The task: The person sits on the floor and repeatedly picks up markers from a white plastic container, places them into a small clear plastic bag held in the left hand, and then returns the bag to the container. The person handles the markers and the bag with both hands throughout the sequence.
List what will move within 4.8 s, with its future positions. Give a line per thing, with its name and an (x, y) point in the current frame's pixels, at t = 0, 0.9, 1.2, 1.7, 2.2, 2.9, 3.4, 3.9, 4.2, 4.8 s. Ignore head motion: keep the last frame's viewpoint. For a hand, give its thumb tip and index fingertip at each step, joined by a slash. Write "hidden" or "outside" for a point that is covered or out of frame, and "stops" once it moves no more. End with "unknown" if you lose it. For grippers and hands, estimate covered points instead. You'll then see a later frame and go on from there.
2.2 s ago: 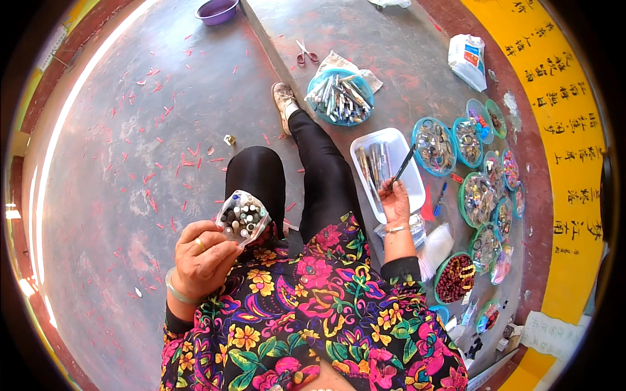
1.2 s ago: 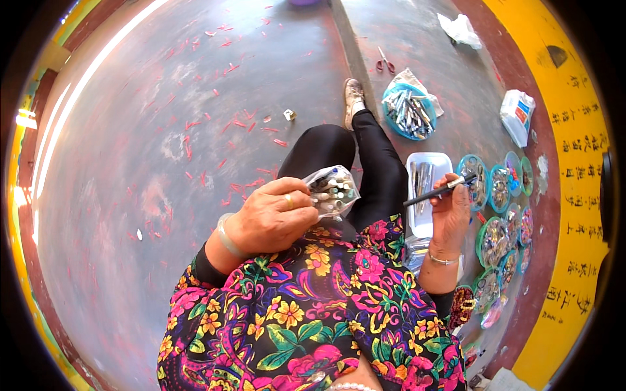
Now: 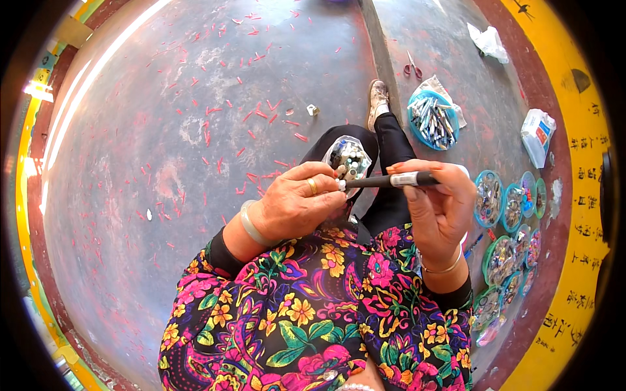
clear plastic bag of markers: (347, 162) (347, 161) (346, 163) (349, 169) (344, 174) (345, 173) (347, 180) (337, 168) (346, 164) (331, 164)
left hand: (334, 202)/(345, 198) (332, 201)/(341, 194) (331, 201)/(340, 196) (328, 206)/(337, 206) (328, 213)/(323, 139) (340, 199)/(339, 162) (342, 209)/(350, 163) (339, 192)/(336, 154) (346, 192)/(343, 146) (328, 155)/(333, 138)
right hand: (407, 188)/(418, 166) (353, 188)/(344, 174) (357, 192)/(340, 177) (354, 205)/(377, 133) (340, 199)/(338, 168) (349, 194)/(350, 162) (354, 193)/(352, 176) (349, 197)/(356, 158) (340, 190)/(354, 158) (350, 171)/(348, 155)

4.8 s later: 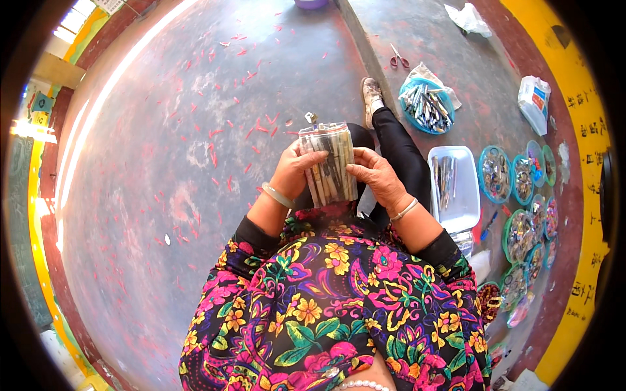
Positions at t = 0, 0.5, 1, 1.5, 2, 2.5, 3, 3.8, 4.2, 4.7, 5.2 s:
clear plastic bag of markers: (329, 164) (332, 159) (333, 157) (340, 167) (314, 146) (305, 142) (311, 144) (311, 177) (323, 181) (326, 174) (349, 175)
pale pink marker: hidden hidden hidden hidden hidden hidden hidden hidden (451, 186) (455, 187) (466, 179)
left hand: (324, 155)/(327, 139) (333, 178)/(331, 141) (334, 183)/(336, 149) (336, 190)/(337, 152) (305, 145)/(308, 125) (279, 126)/(291, 115) (286, 127)/(294, 114) (316, 180)/(305, 157) (327, 184)/(322, 163) (325, 180)/(322, 156) (348, 191)/(348, 160)
right hand: (348, 168)/(345, 153) (351, 180)/(347, 150) (352, 185)/(349, 155) (351, 184)/(350, 158) (392, 160)/(392, 138) (451, 209)/(447, 207) (457, 211)/(452, 209) (453, 195)/(454, 194) (452, 198)/(453, 198) (448, 201)/(448, 196) (458, 180)/(471, 155)

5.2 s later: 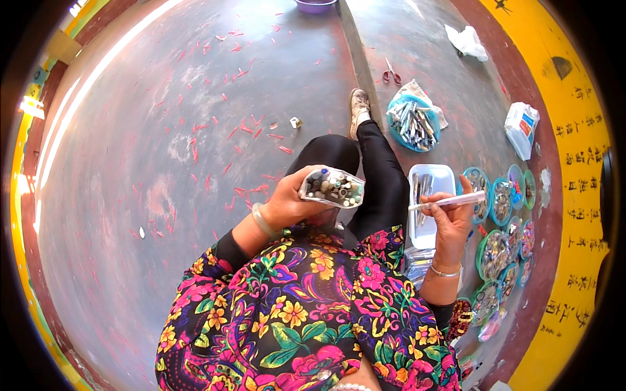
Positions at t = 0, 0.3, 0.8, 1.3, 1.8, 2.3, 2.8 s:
pale pink marker: (448, 201) (446, 205) (370, 196) (361, 200) hidden hidden hidden
left hand: (330, 204)/(332, 173) (330, 202)/(335, 171) (332, 217)/(339, 174) (333, 216)/(340, 173) (334, 214)/(336, 171) (334, 211)/(336, 171) (330, 200)/(331, 167)
right hand: (440, 201)/(455, 178) (449, 203)/(444, 179) (377, 201)/(415, 163) (366, 205)/(384, 182) (343, 195)/(341, 184) (342, 197)/(336, 181) (345, 195)/(344, 182)

